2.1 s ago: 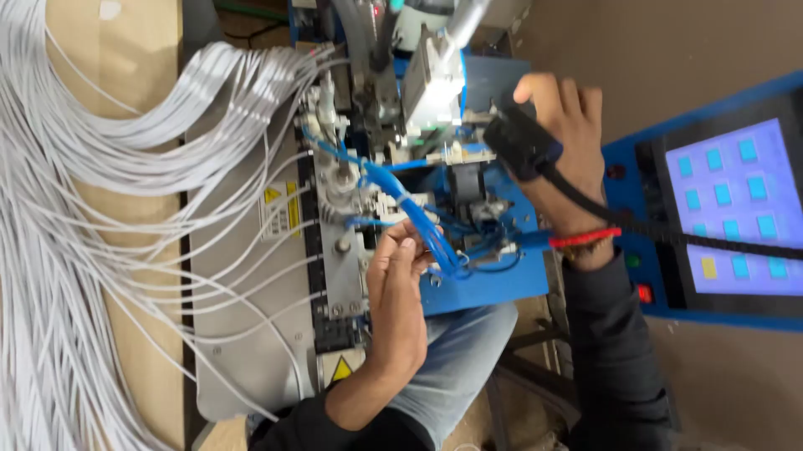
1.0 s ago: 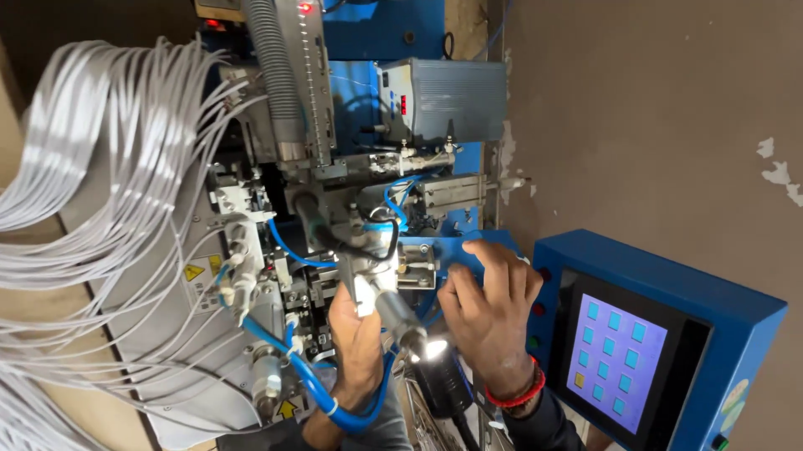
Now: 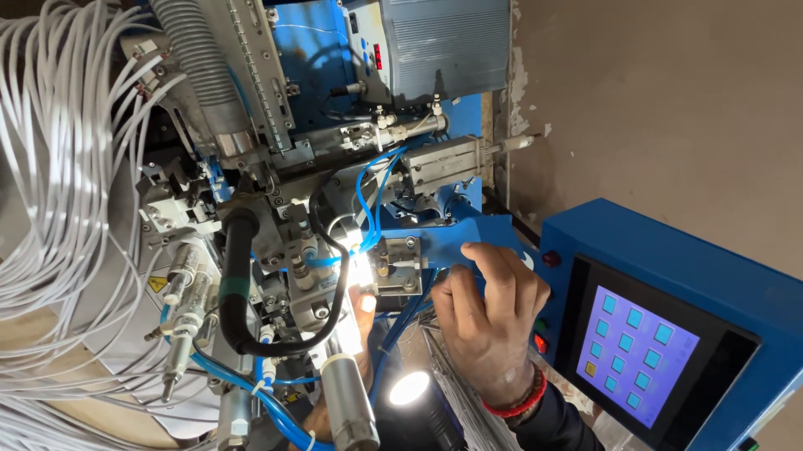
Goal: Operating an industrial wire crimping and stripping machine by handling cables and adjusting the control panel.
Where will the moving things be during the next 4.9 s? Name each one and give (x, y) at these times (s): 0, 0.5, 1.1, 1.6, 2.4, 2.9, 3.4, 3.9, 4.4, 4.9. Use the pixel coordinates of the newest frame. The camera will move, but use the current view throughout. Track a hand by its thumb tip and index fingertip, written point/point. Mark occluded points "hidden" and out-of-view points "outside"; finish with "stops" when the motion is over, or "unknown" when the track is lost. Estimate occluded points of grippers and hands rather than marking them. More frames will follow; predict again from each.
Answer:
thin silver solder wire: hidden hidden (451, 308) (446, 303) (438, 296) hidden hidden hidden hidden (284, 363)
white spool of solder wire: hidden hidden (513, 303) (505, 323) stops
left hand: (350, 398)/(346, 374) (334, 397)/(330, 375) (366, 351)/(359, 317) (328, 313)/(340, 295) (319, 309)/(338, 305) (301, 309)/(325, 298) (293, 329)/(315, 309) (316, 372)/(329, 328) (334, 442)/(343, 398) outside/(333, 404)
right hand: (451, 276)/(457, 277) (470, 289)/(473, 303) (513, 313)/(517, 313) (450, 389)/(462, 376) (370, 351)/(346, 359) (366, 364)/(355, 358) (353, 330)/(334, 306) (338, 308)/(319, 306) (338, 290)/(320, 280) (283, 380)/(260, 383)

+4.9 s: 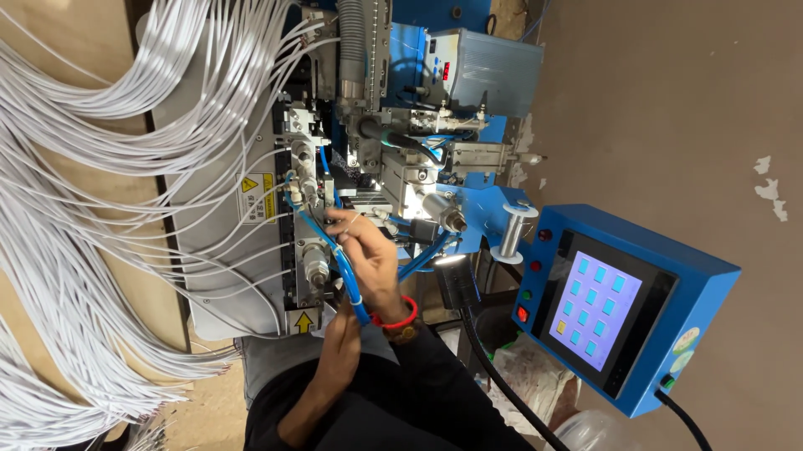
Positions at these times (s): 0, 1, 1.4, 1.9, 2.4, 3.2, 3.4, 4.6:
thin silver solder wire: (351, 223) (433, 248) (465, 259) (453, 204) (464, 210) (480, 221) (481, 223) (464, 209)
left hand: (355, 312)/(361, 285) (378, 329)/(380, 299) (439, 321)/(447, 308) (393, 214)/(395, 199) (406, 212)/(401, 199) (418, 222)/(412, 210) (419, 222)/(412, 208) (416, 223)/(409, 202)
right hand: (346, 236)/(331, 232) (478, 333)/(488, 314) (473, 270)/(481, 254) (465, 211)/(472, 196) (492, 220)/(483, 214) (496, 233)/(499, 236) (497, 234)/(502, 237) (470, 215)/(478, 219)

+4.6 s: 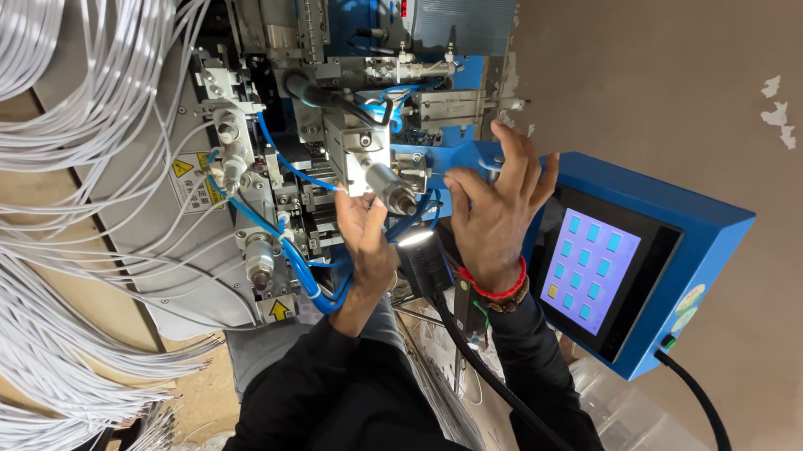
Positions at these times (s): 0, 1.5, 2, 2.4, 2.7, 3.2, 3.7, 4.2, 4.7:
thin silver solder wire: (435, 174) (440, 173) (451, 181) (461, 187) (469, 193) (509, 224) (493, 267) (483, 209) (449, 202)
white spool of solder wire: (498, 197) (498, 197) (498, 197) (498, 197) (498, 197) (492, 187) (493, 203) (491, 201) (490, 180)
left hand: (381, 197)/(372, 171) (395, 215)/(372, 159) (392, 221)/(368, 156) (392, 221)/(371, 159) (392, 227)/(361, 170) (509, 199)/(490, 199) (509, 207)/(497, 214) (502, 245)/(497, 198) (486, 240)/(480, 203)
right hand: (443, 180)/(452, 185) (446, 179)/(453, 176) (437, 171)/(447, 178) (446, 175)/(450, 180) (512, 204)/(510, 199) (578, 213)/(564, 217) (549, 336)/(536, 337) (506, 240)/(496, 213) (480, 229)/(470, 209)

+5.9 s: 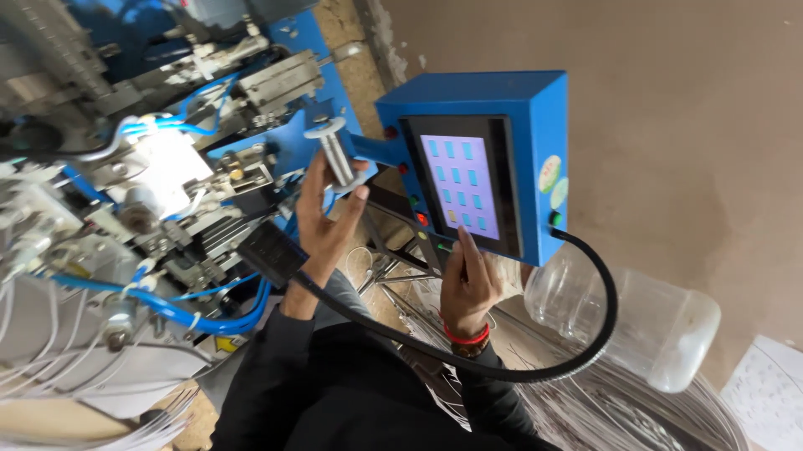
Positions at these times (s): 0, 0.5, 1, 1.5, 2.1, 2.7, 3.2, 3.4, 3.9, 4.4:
thin silver solder wire: (355, 185) (279, 174) (266, 155) (265, 153) (230, 139) (253, 145) (251, 149) (254, 149) (242, 141) (263, 148)
white spool of solder wire: (336, 155) (317, 125) stops
left hand: (365, 186)/(333, 142) (348, 194)/(328, 151) (365, 206)/(340, 177) (345, 224)/(295, 187) (218, 205)/(197, 190) (201, 186)/(200, 172) (204, 191)/(206, 178) stops
right hand: (461, 243)/(468, 226) (305, 206)/(284, 184) (301, 170)/(285, 146) (292, 171)/(287, 158) (278, 162)/(244, 126) (282, 149)/(283, 155) (277, 161)/(278, 146) (285, 155)/(288, 158) (258, 156)/(255, 131) (285, 150)/(288, 149)

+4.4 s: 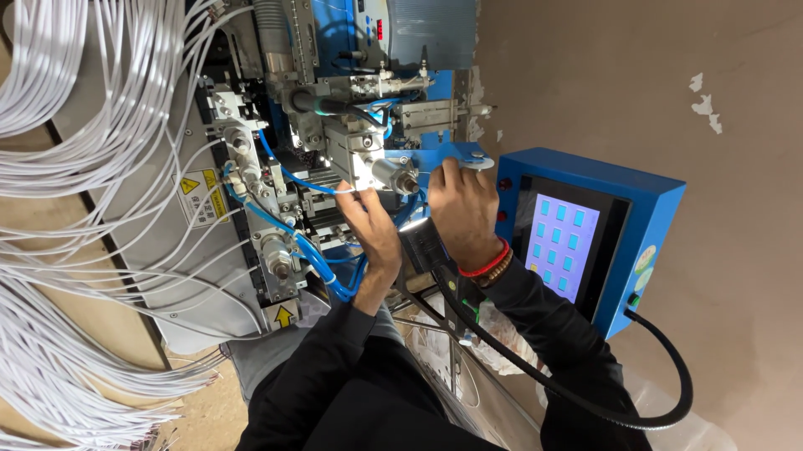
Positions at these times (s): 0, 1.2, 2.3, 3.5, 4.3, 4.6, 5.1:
thin silver solder wire: (427, 173) (419, 170) (426, 168) (440, 174) stops
left hand: (364, 186)/(361, 176) (366, 189)/(363, 179) (367, 188)/(364, 179) (346, 177)/(347, 166) (344, 176)/(347, 172) stops
right hand: (443, 181)/(446, 181) (434, 182)/(435, 167) (443, 175)/(444, 160) (394, 232)/(388, 211) (377, 208)/(359, 179) (364, 218)/(358, 175) (364, 231)/(357, 174)

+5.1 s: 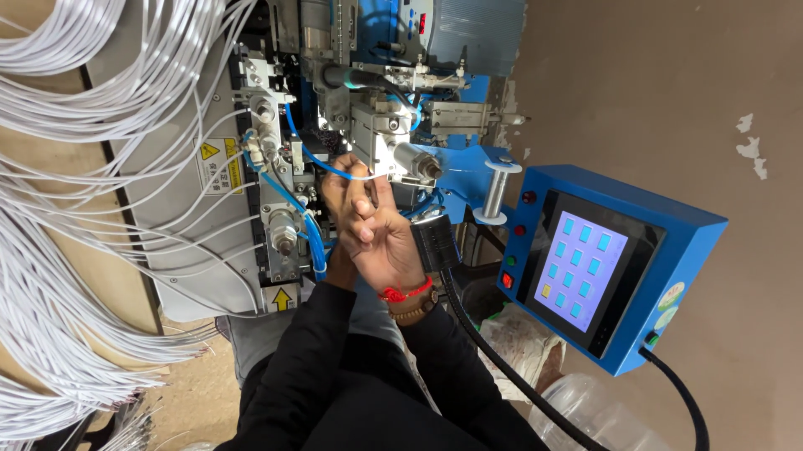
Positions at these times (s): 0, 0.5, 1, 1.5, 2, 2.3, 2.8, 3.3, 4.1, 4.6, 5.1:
thin silver solder wire: (460, 172) (458, 173) (457, 172) (460, 175) (449, 176) (451, 172) (452, 178) (451, 179) (323, 179) (382, 190) (375, 199)
left hand: (360, 165)/(364, 160) (363, 209)/(328, 161) (355, 216)/(339, 159) (357, 193)/(352, 156) (348, 231)/(346, 209) (349, 222)/(344, 197) (346, 238)/(345, 201) (354, 242)/(346, 206) (378, 188)/(386, 181) (388, 222)/(393, 207) (406, 245)/(406, 223)
right hand: (368, 224)/(369, 162) (368, 224)/(362, 170) (370, 223)/(364, 162) (377, 227)/(369, 170) (373, 228)/(365, 174) (369, 226)/(364, 170) (369, 231)/(362, 170) (372, 233)/(368, 175) (368, 236)/(373, 197) (360, 242)/(360, 223) (366, 245)/(367, 227)

